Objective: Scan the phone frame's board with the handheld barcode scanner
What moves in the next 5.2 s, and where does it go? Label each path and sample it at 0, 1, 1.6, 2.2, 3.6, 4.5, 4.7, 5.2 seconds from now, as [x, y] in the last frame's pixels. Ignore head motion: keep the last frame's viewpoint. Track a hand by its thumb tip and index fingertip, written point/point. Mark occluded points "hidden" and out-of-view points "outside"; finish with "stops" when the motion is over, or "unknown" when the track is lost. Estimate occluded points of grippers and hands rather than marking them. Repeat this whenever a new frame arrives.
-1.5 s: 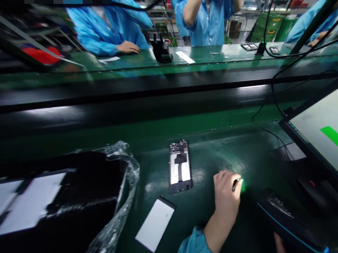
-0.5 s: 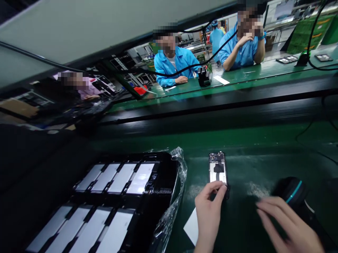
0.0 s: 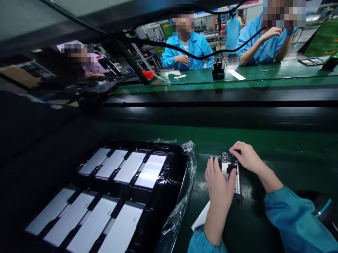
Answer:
open phone frame with circuit board: [231, 174] [232, 173] [234, 173] [234, 174] [233, 175] [243, 202] [244, 205] [248, 208]
left hand: [231, 170]/[218, 158] [238, 175]/[221, 161] [238, 175]/[222, 162] [238, 175]/[222, 162] [237, 180]/[225, 161] [239, 183]/[238, 182] [239, 187]/[238, 187] [243, 190]/[243, 190]
right hand: [231, 152]/[228, 155] [232, 152]/[230, 153] [229, 150]/[232, 151] [230, 151]/[233, 152] [234, 160]/[233, 157] [244, 184]/[240, 184] [245, 190]/[241, 190] [251, 192]/[244, 188]

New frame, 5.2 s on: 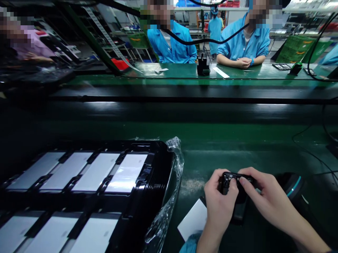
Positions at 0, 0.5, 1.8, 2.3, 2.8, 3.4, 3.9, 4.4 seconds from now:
open phone frame with circuit board: [237, 195] [239, 200] hidden outside outside [255, 207] [255, 208] [255, 211]
black handheld barcode scanner: [294, 193] [294, 193] hidden [312, 214] [326, 216] outside outside [333, 207]

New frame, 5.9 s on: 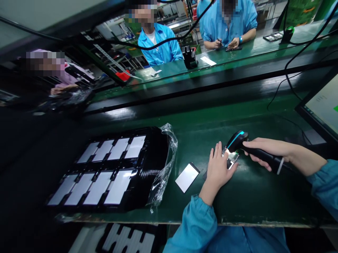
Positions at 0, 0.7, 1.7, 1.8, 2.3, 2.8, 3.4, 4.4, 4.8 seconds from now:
black handheld barcode scanner: [251, 148] [253, 154] [252, 156] [253, 156] [254, 156] [253, 155] [245, 154] [250, 155] [255, 155]
right hand: [242, 142]/[247, 155] [248, 149]/[248, 159] [243, 151]/[247, 161] [243, 150]/[247, 161] [243, 150]/[249, 161] [242, 149]/[248, 161] [235, 148]/[244, 161] [239, 147]/[245, 159] [243, 149]/[249, 160]

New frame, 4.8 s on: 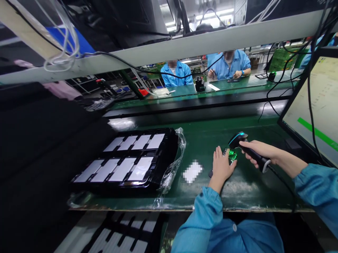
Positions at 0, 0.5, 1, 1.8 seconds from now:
open phone frame with circuit board: [228, 161] [225, 164] [223, 166] [223, 167]
black handheld barcode scanner: [247, 148] [250, 149] [247, 157] [245, 158]
left hand: [236, 161]/[228, 149] [234, 165]/[230, 152] [235, 169]/[230, 156] [235, 169]/[230, 156]
right hand: [239, 142]/[243, 152] [242, 144]/[246, 154] [239, 152]/[244, 162] [237, 153]/[242, 163]

